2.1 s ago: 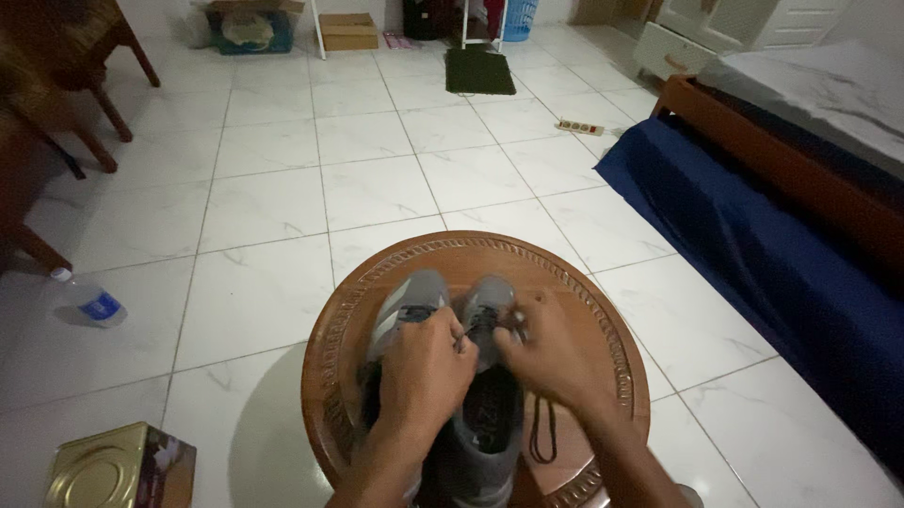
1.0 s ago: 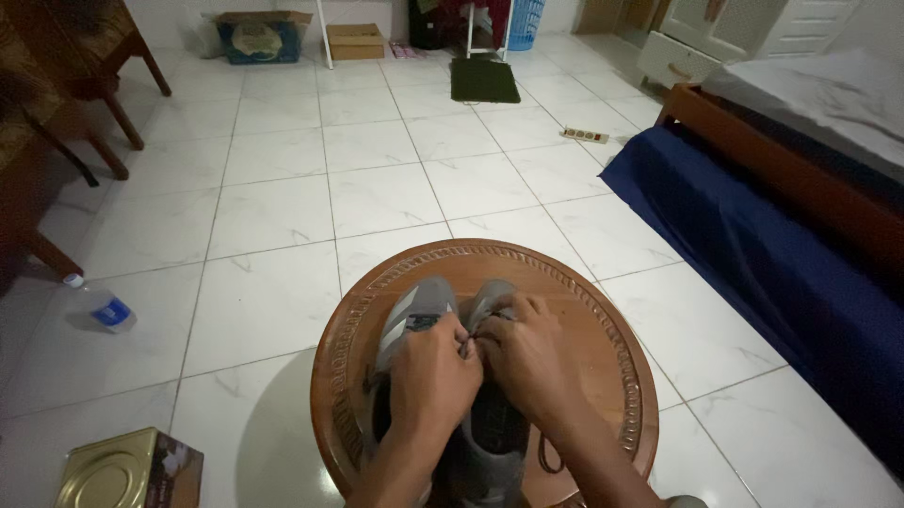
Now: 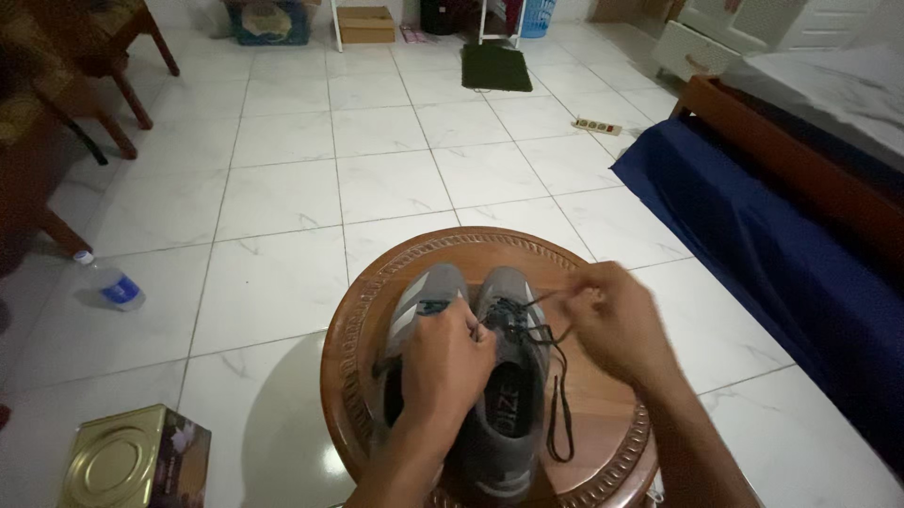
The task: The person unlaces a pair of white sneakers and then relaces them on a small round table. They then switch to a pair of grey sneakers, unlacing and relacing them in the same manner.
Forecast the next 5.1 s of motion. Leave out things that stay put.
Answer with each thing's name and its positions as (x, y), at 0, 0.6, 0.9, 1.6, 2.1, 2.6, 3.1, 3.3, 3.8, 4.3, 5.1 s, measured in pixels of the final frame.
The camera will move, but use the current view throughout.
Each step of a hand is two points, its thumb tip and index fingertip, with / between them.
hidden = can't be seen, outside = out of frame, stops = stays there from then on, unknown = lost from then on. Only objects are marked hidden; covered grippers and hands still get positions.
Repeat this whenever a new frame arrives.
grey sneaker: (507, 384) (504, 385) (507, 384) (515, 384) (517, 386) stops
black shoelace: (537, 322) (514, 326) (519, 328) (529, 331) (536, 336) (539, 331) (540, 330) (535, 330) (531, 326) (518, 318) (516, 319)
left hand: (484, 329)/(472, 332) (481, 338)/(476, 310) (491, 339)/(504, 312) (493, 337)/(500, 308) (504, 331)/(497, 320) (489, 334)/(496, 318) (499, 330)/(501, 317) (491, 329)/(491, 313) (507, 321)/(514, 309) (491, 300)/(489, 289) (457, 292)/(460, 267)
right hand: (562, 296)/(567, 301) (520, 367)/(536, 329) (523, 359)/(528, 338) (528, 364)/(535, 347) (534, 398)/(553, 416) (553, 355)/(558, 340) (549, 344)/(554, 318) (548, 343)/(551, 316) (542, 344)/(541, 327) stops

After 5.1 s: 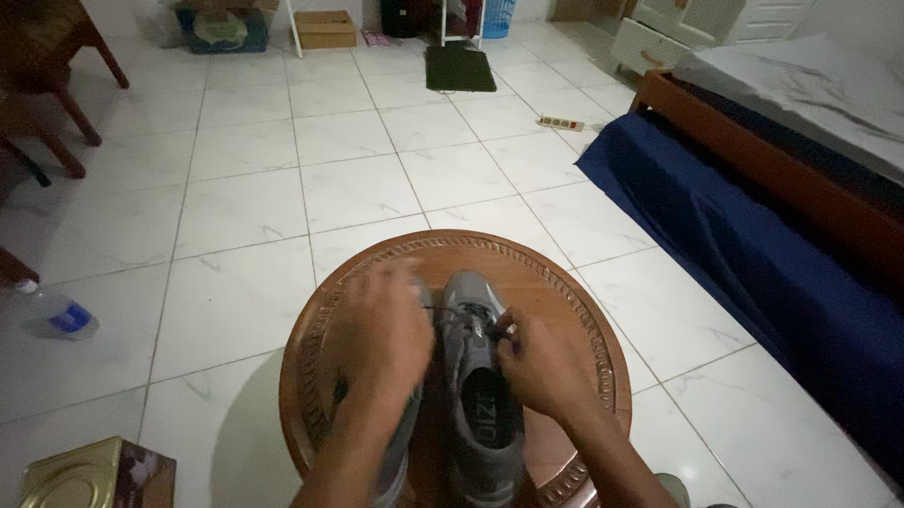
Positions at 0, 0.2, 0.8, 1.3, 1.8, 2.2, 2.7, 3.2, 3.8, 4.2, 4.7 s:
black shoelace: (472, 319) (483, 323) (455, 321) (468, 318) (457, 319) (473, 320) (482, 317) (509, 316) (504, 307) (513, 312) (542, 296)
left hand: (410, 296)/(413, 270) (462, 322)/(471, 313) (384, 290)/(378, 265) (438, 320)/(444, 311) (415, 298)/(394, 262) (457, 336)/(444, 303) (457, 332)/(462, 311) (452, 334)/(459, 310) (443, 334)/(444, 308) (443, 334)/(439, 308) (445, 334)/(435, 315)
right hand: (501, 345)/(500, 328) (501, 345)/(500, 330) (500, 343)/(497, 332) (496, 343)/(493, 331) (495, 343)/(496, 331) (502, 342)/(485, 318) (493, 323)/(497, 329) (543, 279)/(553, 308) (578, 268)/(562, 300) (623, 253)/(608, 270) (739, 233)/(696, 266)

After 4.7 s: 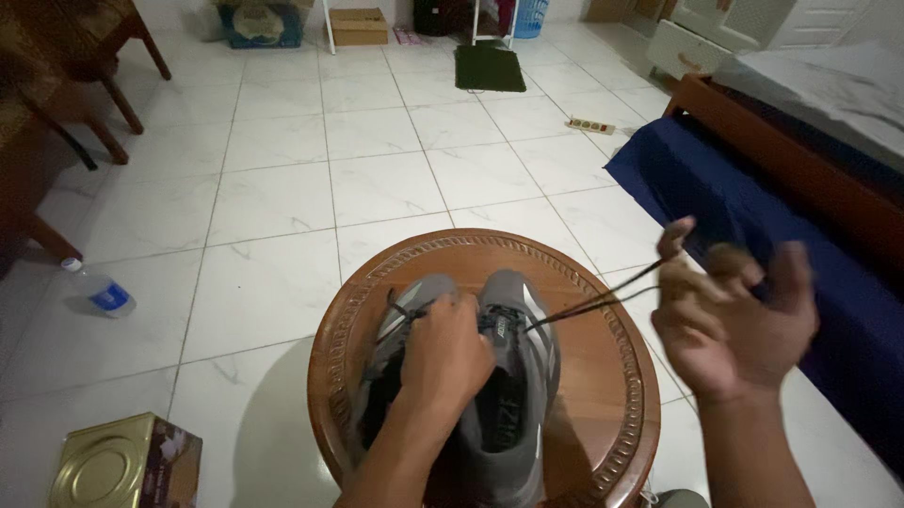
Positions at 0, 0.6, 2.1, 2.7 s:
black shoelace: (582, 306) (531, 335) stops
left hand: (479, 338)/(469, 319) (510, 339)/(506, 317) (520, 319)/(505, 326) (503, 308)/(492, 274)
right hand: (802, 254)/(753, 286) (528, 358)/(550, 332) (540, 343)/(548, 344) (539, 345)/(547, 347)

